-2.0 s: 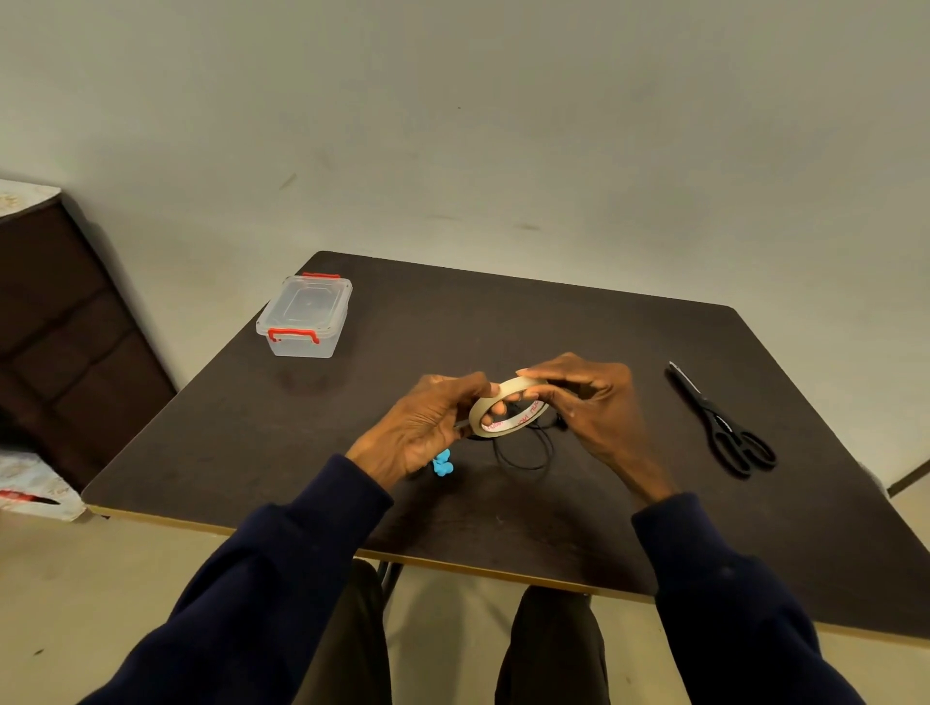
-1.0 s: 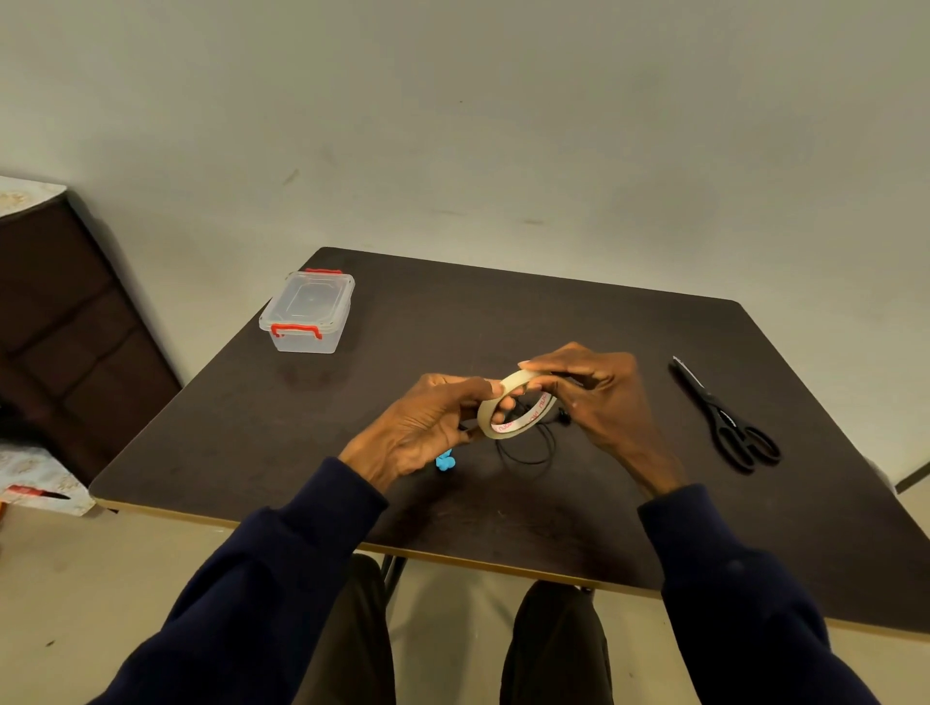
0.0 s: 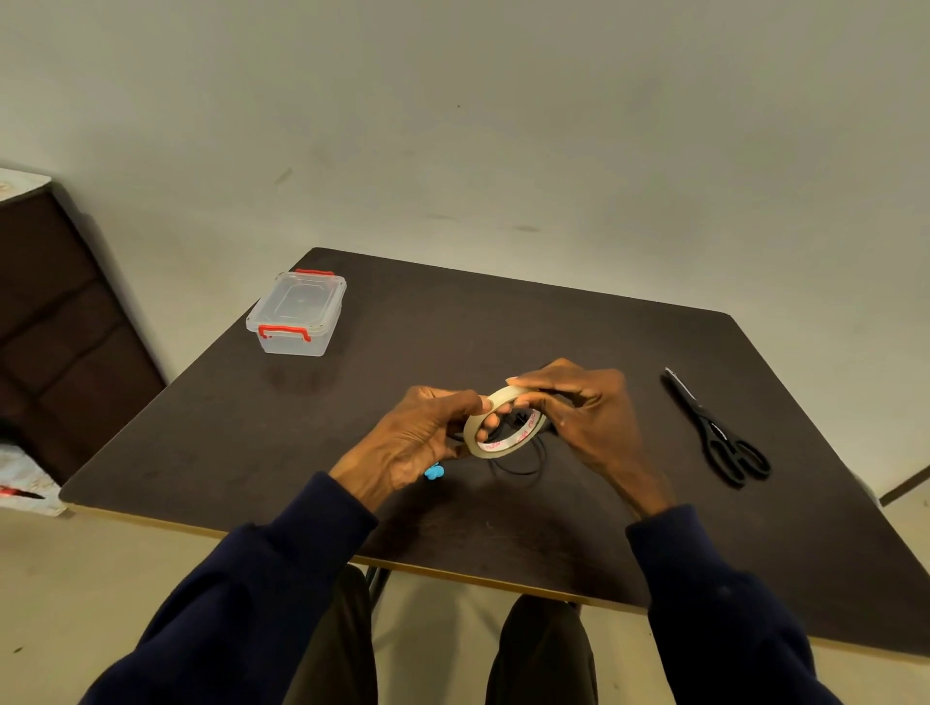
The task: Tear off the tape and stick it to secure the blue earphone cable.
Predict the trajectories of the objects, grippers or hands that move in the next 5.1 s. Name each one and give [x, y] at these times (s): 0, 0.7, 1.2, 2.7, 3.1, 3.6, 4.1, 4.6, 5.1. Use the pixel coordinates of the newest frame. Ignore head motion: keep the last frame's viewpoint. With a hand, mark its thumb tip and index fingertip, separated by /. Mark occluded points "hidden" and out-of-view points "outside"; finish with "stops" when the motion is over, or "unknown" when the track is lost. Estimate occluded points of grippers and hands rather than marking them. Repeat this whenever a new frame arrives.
roll of clear tape: [504, 423] [503, 427] [504, 423] [499, 421] [505, 425] [508, 423] [512, 421] [522, 440] [514, 444]
left hand: [487, 406]/[497, 414] [489, 410]/[494, 417] [492, 395]/[502, 407] [486, 406]/[496, 408] [488, 409]/[506, 411] [481, 418]/[497, 413] [487, 408]/[504, 392] [496, 400]/[498, 389] [485, 395]/[488, 403]
right hand: [524, 393]/[517, 374] [520, 394]/[514, 377] [519, 389]/[512, 368] [524, 390]/[507, 376] [523, 388]/[507, 371] [523, 391]/[510, 373] [526, 379]/[510, 369] [526, 399]/[506, 389] [521, 408]/[501, 400]

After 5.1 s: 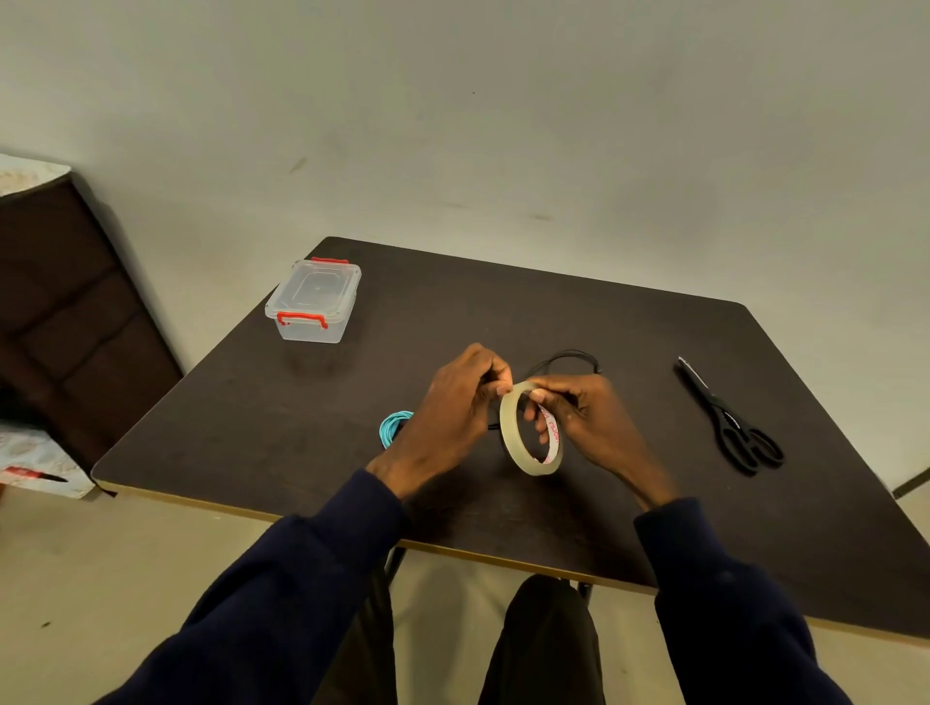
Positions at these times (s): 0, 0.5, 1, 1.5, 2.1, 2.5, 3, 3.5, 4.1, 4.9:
roll of clear tape: [530, 427] [532, 429] [531, 424] [547, 435] [537, 415] [515, 396] [496, 402] [484, 396] [471, 396] [469, 393]
black scissors: [729, 422] [729, 422] [729, 422] [729, 422] [734, 418] [702, 419] [644, 422] [645, 407] [675, 416] [590, 408]
left hand: [503, 379]/[506, 387] [503, 389]/[506, 374] [481, 365]/[488, 372] [503, 374]/[497, 370] [559, 358]/[553, 353] [536, 345]/[531, 339] [507, 347]/[506, 346] [486, 342]/[486, 342] [481, 344]/[478, 341] [474, 337]/[474, 339]
right hand: [538, 393]/[517, 384] [533, 398]/[517, 384] [532, 408]/[517, 397] [546, 417]/[527, 423] [704, 417]/[733, 408] [674, 429]/[690, 416] [643, 439]/[666, 434] [656, 425]/[660, 427] [674, 463]/[694, 439] [608, 444]/[602, 384]

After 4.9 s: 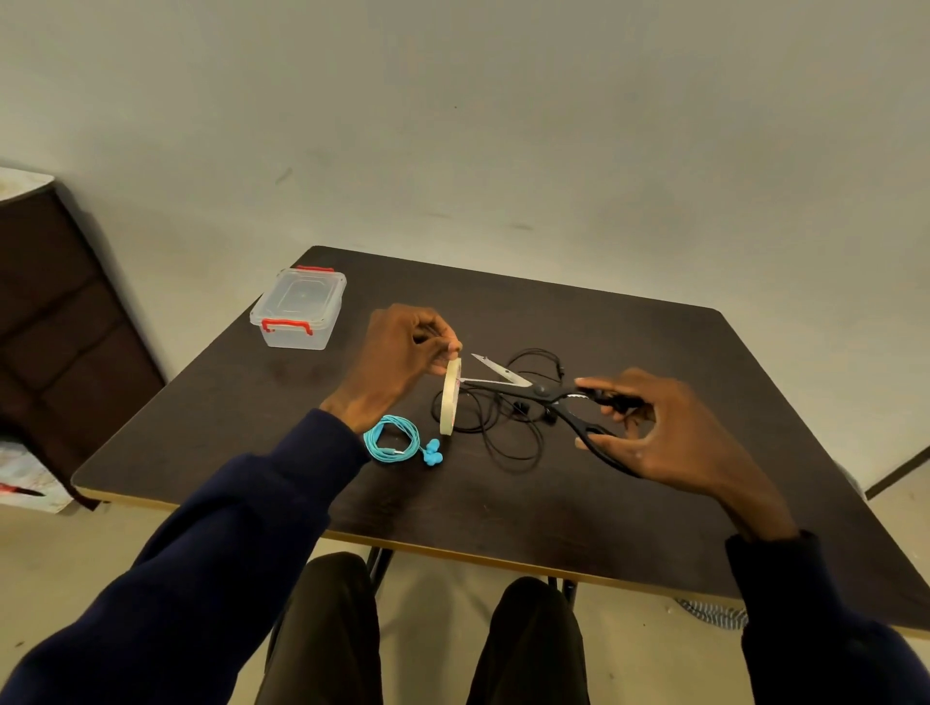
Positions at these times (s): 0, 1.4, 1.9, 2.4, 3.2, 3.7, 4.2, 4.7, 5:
roll of clear tape: [450, 395] [455, 406] [457, 405] [460, 406] [456, 406] [452, 403] [453, 404] [454, 403] [468, 407]
black scissors: [561, 404] [524, 389] [520, 385] [521, 384] [516, 387] [512, 379] [515, 380] [523, 380] [541, 387]
left hand: [455, 341]/[455, 343] [464, 343]/[459, 342] [468, 340]/[461, 341] [471, 341]/[466, 340] [464, 337]/[461, 341] [464, 331]/[459, 335] stops
right hand: [584, 442]/[577, 384] [549, 412]/[539, 369] [553, 403]/[536, 365] [553, 402]/[536, 366] [540, 407]/[530, 370] [541, 394]/[530, 359] [547, 395]/[535, 359] [556, 398]/[542, 365] [574, 408]/[559, 374]

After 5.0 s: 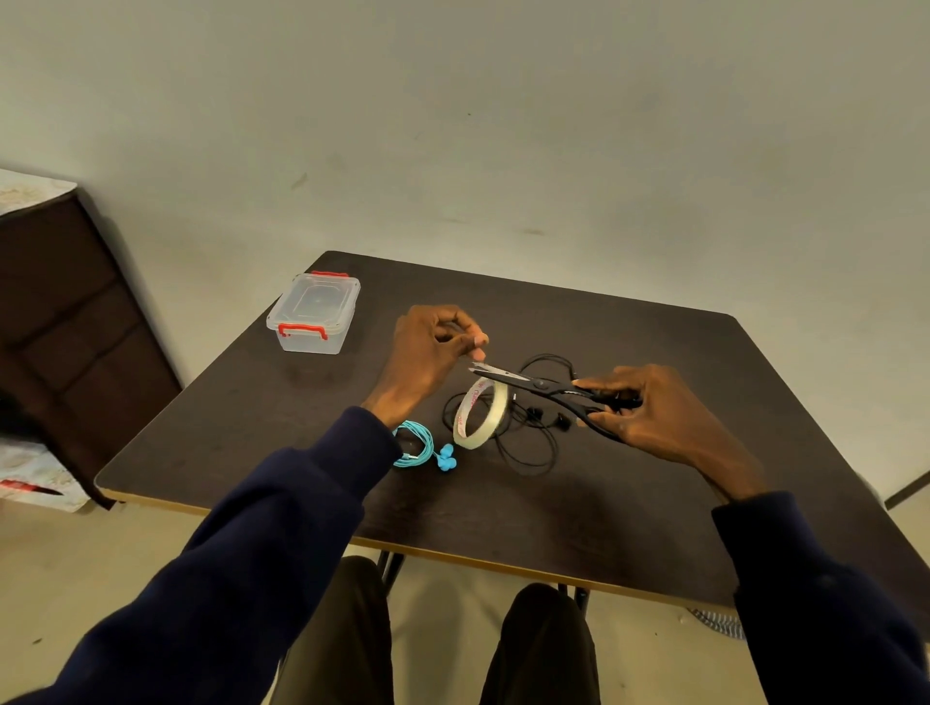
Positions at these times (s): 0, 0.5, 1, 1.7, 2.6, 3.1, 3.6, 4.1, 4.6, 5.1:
roll of clear tape: [481, 413] [498, 438] stops
black scissors: [557, 394] [592, 435] [594, 452] [577, 468] stops
small piece of clear tape: [477, 359] [482, 370] [470, 385] [456, 399] [456, 387] [434, 385] [428, 377] [424, 384] [421, 395] [428, 414]
left hand: [484, 335]/[479, 338] [485, 347]/[478, 345] [476, 362]/[469, 360] [458, 377]/[453, 375] [444, 381]/[445, 375] [415, 375]/[418, 373] [406, 368]/[409, 368] [421, 373]/[415, 368] [408, 385]/[407, 381] [403, 431]/[384, 428]
right hand: [589, 415]/[573, 381] [619, 465]/[613, 421] [616, 486]/[615, 434] [594, 437]/[585, 422] [466, 391]/[466, 394] [445, 384]/[445, 388] [446, 376]/[439, 383] [426, 390]/[427, 390] [432, 394]/[431, 395] [437, 405]/[435, 402]

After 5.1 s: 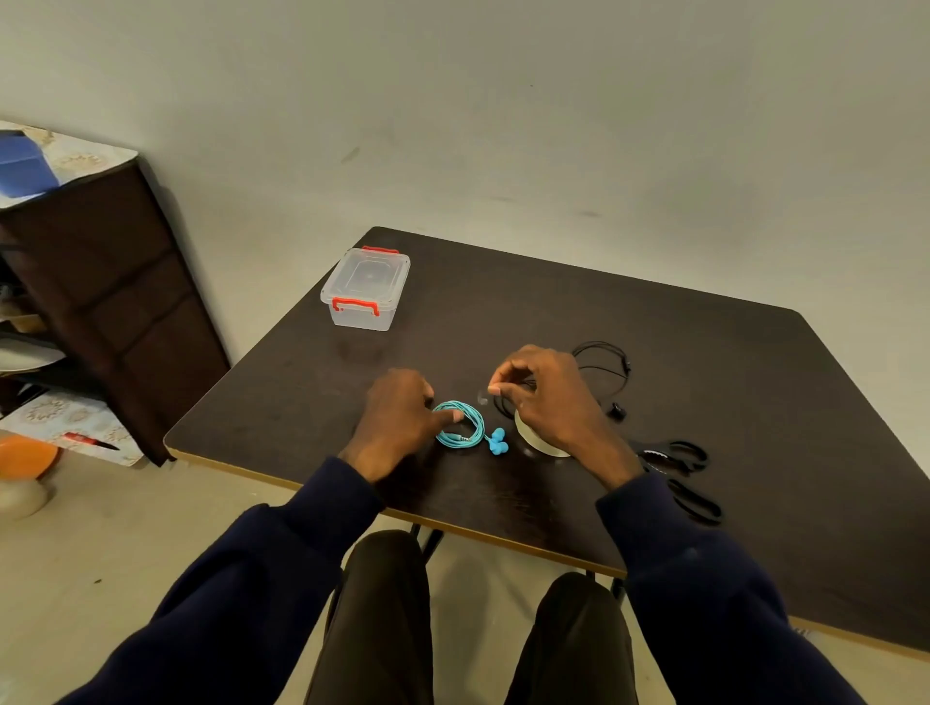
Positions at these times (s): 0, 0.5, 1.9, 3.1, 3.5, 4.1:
coiled blue earphones: [462, 426] [468, 422] [472, 420] [478, 420] stops
left hand: [456, 412]/[437, 408] [461, 409]/[454, 401] [475, 402]/[477, 401] stops

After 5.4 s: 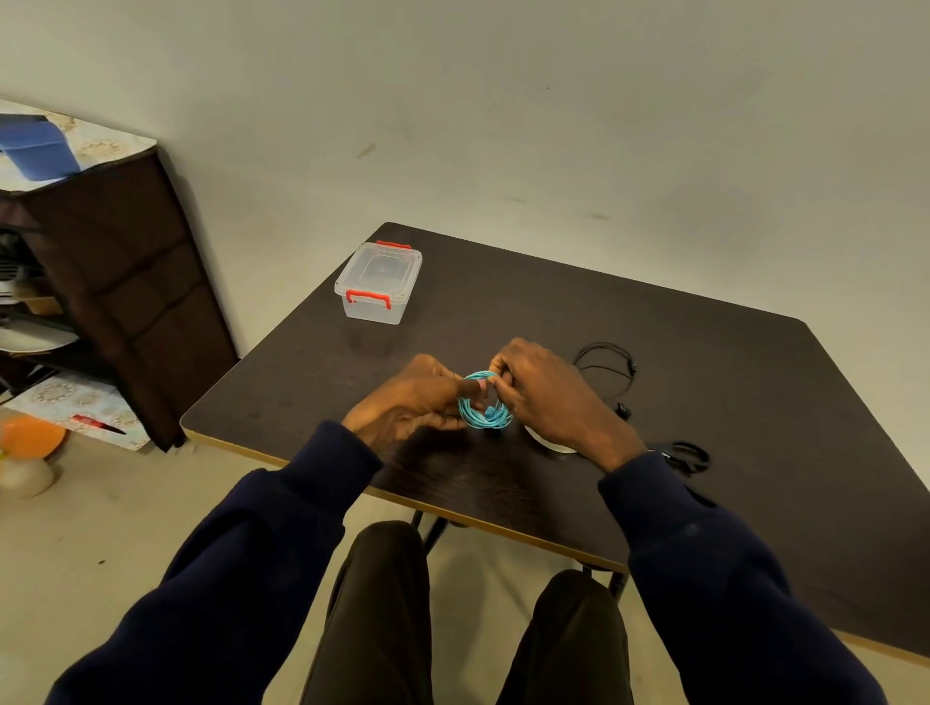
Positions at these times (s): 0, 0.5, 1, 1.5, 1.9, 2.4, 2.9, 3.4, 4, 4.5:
coiled blue earphones: [485, 401] [488, 400] [488, 404] [491, 411] [485, 415] [496, 414] [505, 386] [511, 372] [517, 360] [469, 323]
small piece of clear tape: [487, 379] [483, 377] [484, 381] [486, 387] [479, 390] [487, 391] [491, 373] [512, 344] [504, 332] [455, 299]
left hand: [484, 387]/[479, 397] [480, 385]/[481, 395] [485, 386]/[484, 390] [485, 392]/[478, 392] [473, 384]/[472, 386] [486, 392]/[483, 396] [489, 372]/[489, 373] [509, 338]/[512, 332] [502, 328]/[504, 324] [403, 289]/[383, 288]
right hand: [490, 378]/[494, 377] [492, 377]/[494, 368] [492, 380]/[492, 370] [501, 384]/[499, 385] [489, 387]/[490, 379] [492, 377]/[490, 376] [534, 350]/[517, 352] [533, 355]/[516, 351] [532, 356]/[528, 348] [484, 317]/[483, 312]

